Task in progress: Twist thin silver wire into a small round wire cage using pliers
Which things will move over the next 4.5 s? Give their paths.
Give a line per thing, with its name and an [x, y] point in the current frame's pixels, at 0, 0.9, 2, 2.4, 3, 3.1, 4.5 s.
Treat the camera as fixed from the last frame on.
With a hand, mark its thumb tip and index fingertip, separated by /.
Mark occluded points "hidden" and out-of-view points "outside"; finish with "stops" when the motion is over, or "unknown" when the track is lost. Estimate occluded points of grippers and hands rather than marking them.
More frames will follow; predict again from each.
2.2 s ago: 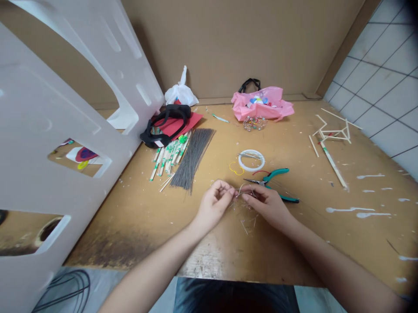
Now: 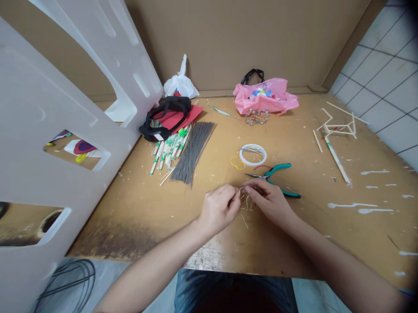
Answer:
thin silver wire cage: [247, 199] [247, 204] [242, 199] [239, 199] [245, 203] [247, 202] [236, 183]
left hand: [237, 195]/[239, 199] [239, 188]/[235, 192] [230, 181]/[231, 182] [230, 183]/[231, 181] [236, 189]/[240, 185] [238, 188]/[241, 186] [227, 175]/[234, 179]
right hand: [247, 189]/[242, 188] [247, 188]/[243, 189] [234, 219]/[240, 174] [235, 220]/[238, 175] [237, 212]/[235, 186] [238, 209]/[239, 185] [259, 176]/[259, 179]

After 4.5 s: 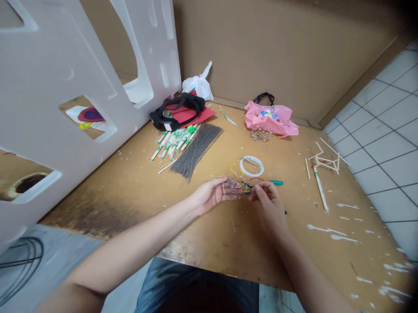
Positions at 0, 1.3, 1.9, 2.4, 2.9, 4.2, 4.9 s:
thin silver wire cage: [236, 187] [236, 188] [240, 191] [242, 193] [242, 195] [242, 197] [230, 188]
left hand: [229, 178]/[235, 182] [235, 181]/[234, 185] [237, 185]/[239, 189] [241, 190]/[243, 192] [241, 192]/[244, 194] [241, 189]/[244, 196] [228, 178]/[234, 177]
right hand: [258, 185]/[256, 188] [250, 189]/[249, 188] [247, 193]/[244, 194] [248, 193]/[245, 194] [247, 194]/[244, 195] [252, 197]/[249, 193] [254, 194]/[254, 183]

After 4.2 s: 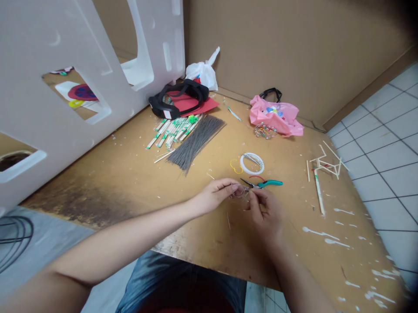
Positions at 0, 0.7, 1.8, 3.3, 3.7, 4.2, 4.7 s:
thin silver wire cage: [242, 195] [229, 185] [232, 191] [241, 186] [239, 189] [239, 187] [239, 186]
left hand: [241, 187]/[244, 194] [228, 174]/[234, 174] [233, 177]/[235, 183] [236, 177]/[239, 177] [234, 174]/[238, 179] [231, 172]/[237, 179] [235, 175]/[236, 174]
right hand: [251, 196]/[249, 192] [254, 193]/[256, 181] [248, 186]/[242, 188] [253, 189]/[248, 184] [254, 189]/[250, 184] [243, 196]/[242, 185] [246, 194]/[243, 185]

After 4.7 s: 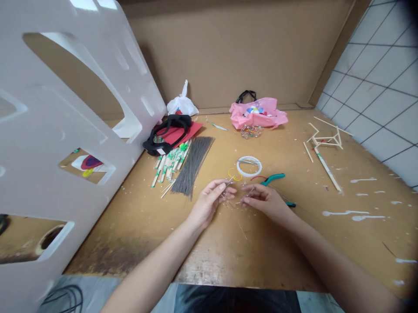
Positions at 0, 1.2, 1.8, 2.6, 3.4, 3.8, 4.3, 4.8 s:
thin silver wire cage: [236, 194] [246, 194] [244, 199] [246, 192] [243, 193] [244, 194] [243, 195] [241, 197]
left hand: [226, 186]/[229, 183] [236, 195]/[238, 188] [234, 194]/[239, 196] [243, 200]/[243, 203] [242, 200]/[240, 203] [240, 198]/[239, 200] [237, 195]/[237, 200] [237, 198]/[235, 200]
right hand: [244, 199]/[241, 191] [254, 186]/[251, 175] [246, 197]/[243, 197] [249, 191]/[247, 189] [247, 191]/[245, 190] [249, 190]/[243, 190] [253, 186]/[244, 187] [246, 197]/[243, 196]

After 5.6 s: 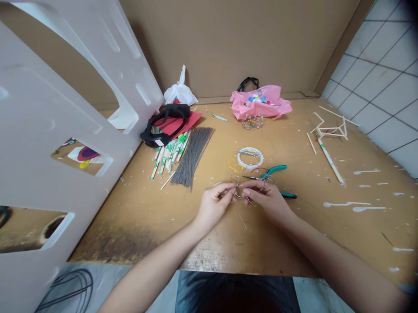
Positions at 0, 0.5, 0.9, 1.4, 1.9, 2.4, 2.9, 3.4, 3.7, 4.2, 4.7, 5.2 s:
thin silver wire cage: [240, 192] [241, 192] [241, 190] [241, 187] [239, 186] [236, 179] [239, 184] [239, 188] [240, 190] [238, 186] stops
left hand: [237, 190]/[239, 188] [238, 191]/[239, 188] [237, 189]/[236, 190] [233, 183]/[231, 177] [230, 179]/[233, 183] [226, 177]/[228, 178] [225, 175]/[228, 177] [226, 176]/[229, 180] [229, 178]/[230, 181] [224, 175]/[225, 177] stops
right hand: [244, 191]/[240, 189] [245, 189]/[241, 188] [246, 188]/[243, 185] [247, 186]/[243, 184] [241, 199]/[237, 191] [254, 180]/[248, 176] [257, 175]/[252, 177] [255, 175]/[249, 180] [253, 176]/[251, 184] [256, 173]/[248, 180] [256, 175]/[252, 176] [256, 174]/[255, 174]

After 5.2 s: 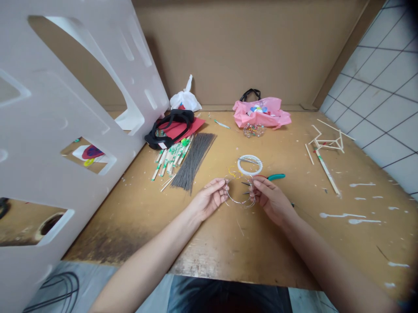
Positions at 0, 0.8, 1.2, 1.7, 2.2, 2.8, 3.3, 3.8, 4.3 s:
thin silver wire cage: [238, 192] [234, 190] [235, 200] [237, 210] [235, 208] [238, 207] [238, 204] [237, 202] [234, 203]
left hand: [226, 182]/[225, 181] [222, 178]/[225, 179] [225, 181]/[228, 180] [237, 197]/[234, 199] [229, 188]/[227, 191] [235, 196]/[233, 199] [234, 199]/[234, 201] [234, 201]/[235, 206] [235, 193]/[233, 195]
right hand: [255, 181]/[254, 181] [252, 185]/[248, 186] [249, 188]/[245, 189] [242, 194]/[240, 196] [242, 198]/[237, 189] [243, 197]/[241, 192] [244, 194]/[243, 190] [241, 197]/[240, 193] [242, 198]/[239, 190]

